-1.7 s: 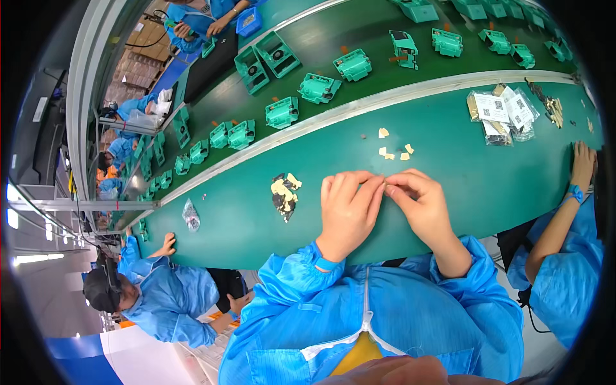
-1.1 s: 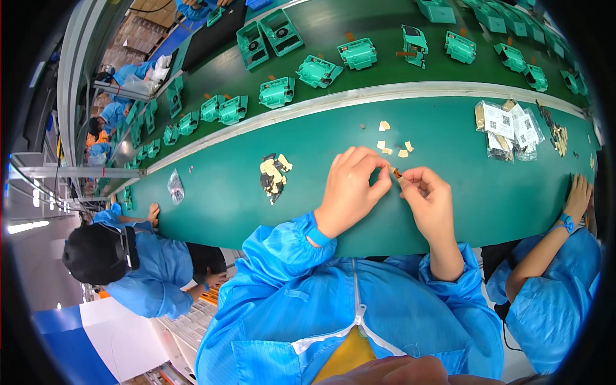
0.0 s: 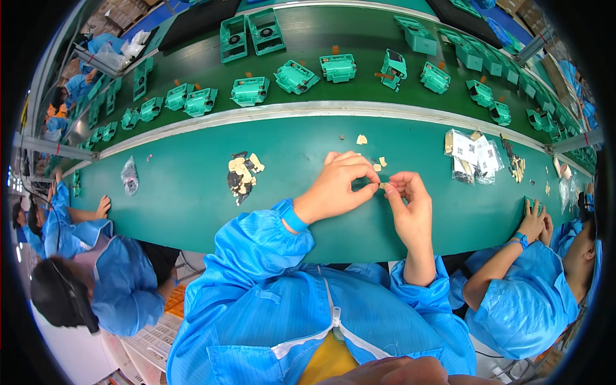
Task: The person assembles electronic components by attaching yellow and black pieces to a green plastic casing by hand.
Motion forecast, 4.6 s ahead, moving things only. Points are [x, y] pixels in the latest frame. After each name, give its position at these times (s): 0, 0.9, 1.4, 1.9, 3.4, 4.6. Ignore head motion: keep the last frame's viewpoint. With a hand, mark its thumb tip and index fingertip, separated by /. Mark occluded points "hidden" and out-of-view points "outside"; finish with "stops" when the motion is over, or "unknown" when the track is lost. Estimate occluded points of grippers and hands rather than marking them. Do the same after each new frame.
black adhesive piece with yellow backing: [383, 186] [389, 185] [368, 167] [354, 178] [404, 204] [384, 229]
green plastic casing: [393, 69] [393, 69] [393, 69] [393, 69] [360, 212] [369, 224]
left hand: [372, 186]/[375, 179] [379, 190]/[380, 187] [361, 174]/[362, 171] [338, 185]/[340, 180] [360, 238]/[371, 192] [364, 235]/[363, 199]
right hand: [387, 187]/[391, 178] [393, 190]/[391, 184] [399, 149]/[402, 148] [350, 159]/[357, 179] [406, 206]/[406, 201] [378, 233]/[386, 233]

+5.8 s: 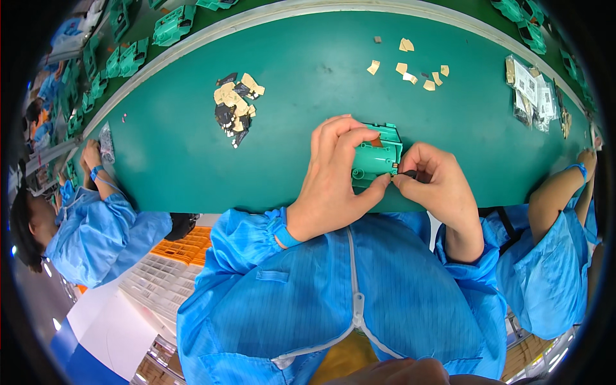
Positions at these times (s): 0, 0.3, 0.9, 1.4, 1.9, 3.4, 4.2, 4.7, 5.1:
black adhesive piece with yellow backing: [407, 174] [406, 175] [406, 173] [403, 168] [381, 187] [369, 196] [369, 209] [367, 203] [366, 202]
green plastic casing: [375, 156] [375, 157] [375, 157] [376, 157] [364, 173] [365, 182] [367, 189] [364, 183] [363, 182]
left hand: [376, 176]/[376, 132] [373, 177]/[376, 134] [373, 176]/[374, 131] [376, 181]/[373, 131] [364, 203]/[358, 139] [352, 202]/[354, 156] [349, 210]/[357, 163] [348, 207]/[356, 160] [350, 206]/[350, 160]
right hand: [396, 181]/[407, 179] [396, 181]/[405, 179] [395, 180]/[403, 177] [401, 174]/[405, 172] [382, 191]/[384, 187] [375, 202]/[383, 199] [378, 211]/[389, 208] stops

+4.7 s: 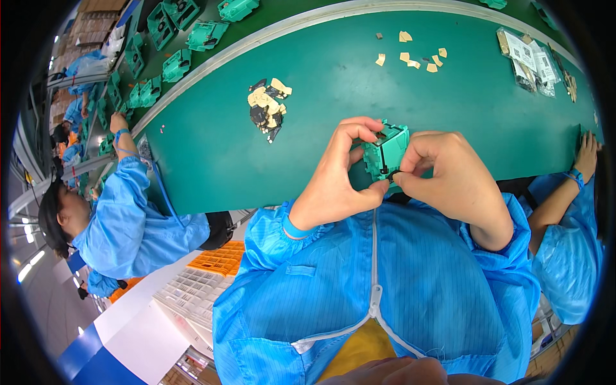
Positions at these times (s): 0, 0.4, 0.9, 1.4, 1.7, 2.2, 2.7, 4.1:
black adhesive piece with yellow backing: [393, 176] [391, 174] [390, 171] [389, 170] [385, 167] [382, 169] [380, 172] [395, 142]
green plastic casing: [386, 151] [385, 151] [382, 148] [378, 147] [374, 145] [373, 146] [373, 146] [362, 132]
left hand: [377, 186]/[378, 138] [379, 184]/[372, 139] [379, 183]/[369, 137] [377, 185]/[367, 134] [377, 181]/[364, 128] [376, 183]/[364, 129] [376, 187]/[363, 129] [385, 156]/[362, 104]
right hand: [404, 178]/[413, 177] [402, 179]/[410, 176] [399, 178]/[406, 171] [394, 177]/[403, 170] [390, 173]/[397, 166] [390, 171]/[395, 166] [389, 174]/[394, 168] [392, 141]/[395, 95]

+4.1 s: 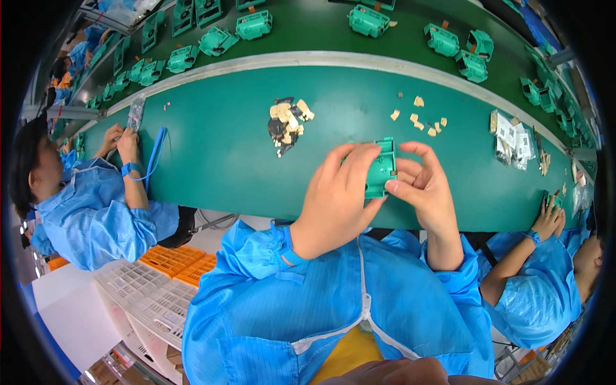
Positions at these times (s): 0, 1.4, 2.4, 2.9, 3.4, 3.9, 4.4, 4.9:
green plastic casing: [379, 169] [292, 20] stops
black adhesive piece with yellow backing: hidden [308, 106] [422, 127] [420, 130] [422, 130] [423, 133] [422, 134] [426, 138]
left hand: [380, 195]/[379, 148] [364, 175]/[363, 160] [416, 139]/[410, 113] [418, 129]/[419, 116] [414, 138]/[417, 129] [413, 142]/[418, 133] [412, 141]/[415, 135] [409, 135]/[410, 131]
right hand: [390, 184]/[399, 148] [310, 111]/[314, 101] [432, 121]/[427, 117] [421, 142]/[416, 136] [423, 140]/[423, 134] [424, 141]/[424, 137] [423, 144]/[423, 139] [430, 145]/[429, 142]

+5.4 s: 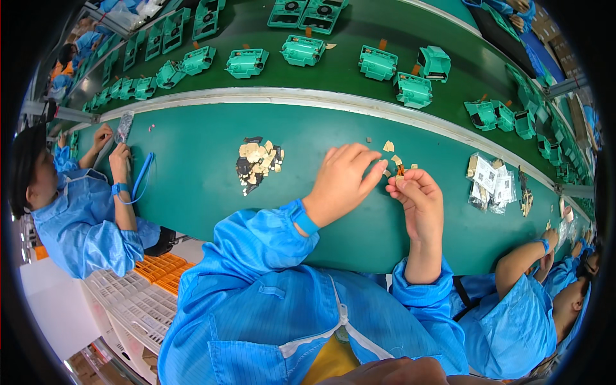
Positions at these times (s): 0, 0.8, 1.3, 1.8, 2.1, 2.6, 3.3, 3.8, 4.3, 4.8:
black adhesive piece with yellow backing: [400, 172] [409, 173] [399, 179] [404, 172] [403, 176] [405, 175] [412, 177] [417, 178] [421, 180] [434, 176]
left hand: [377, 166]/[375, 162] [390, 172]/[392, 163] [392, 181]/[394, 170] [392, 180]/[395, 172] [391, 179]/[394, 173] [395, 182]/[397, 175] [400, 183]/[403, 177] [405, 184]/[407, 180] [405, 178]/[406, 176] [409, 175]/[419, 165]
right hand: [402, 180]/[403, 175] [403, 178]/[405, 173] [408, 182]/[401, 183] [404, 179]/[401, 175] [403, 180]/[403, 178] [406, 182]/[406, 178] [411, 183]/[410, 180] [415, 183]/[414, 181] [422, 184]/[421, 183] [434, 180]/[432, 178]

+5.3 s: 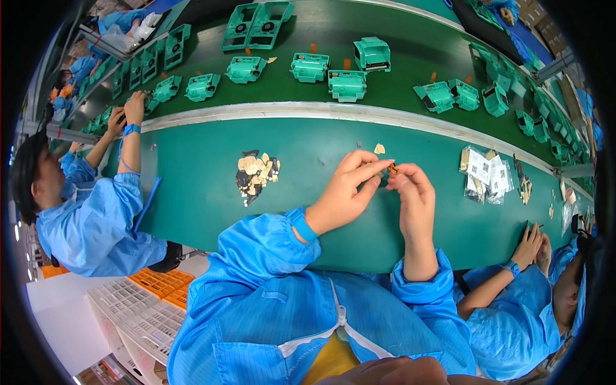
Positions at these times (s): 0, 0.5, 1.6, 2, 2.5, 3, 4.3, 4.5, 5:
black adhesive piece with yellow backing: [393, 169] [402, 173] [396, 27] [386, 22] [386, 40] hidden [370, 60] [367, 59] [386, 56]
green plastic casing: [372, 54] [372, 54] [425, 77] [422, 84] [375, 67] [374, 74] [360, 118] [354, 116] [355, 80]
left hand: [374, 182]/[390, 162] [383, 190]/[397, 163] [387, 182]/[392, 167] [381, 180]/[386, 166] [381, 179]/[385, 166] [381, 182]/[386, 168] [341, 135]/[319, 100] [342, 139]/[311, 96] [332, 131]/[297, 98]
right hand: [393, 178]/[392, 170] [409, 175]/[407, 175] [455, 68]/[397, 37] [451, 75]/[384, 36] [375, 59]/[385, 47] [355, 75]/[390, 44] [374, 121]/[369, 66] [368, 131]/[364, 67] [365, 85]/[387, 65]

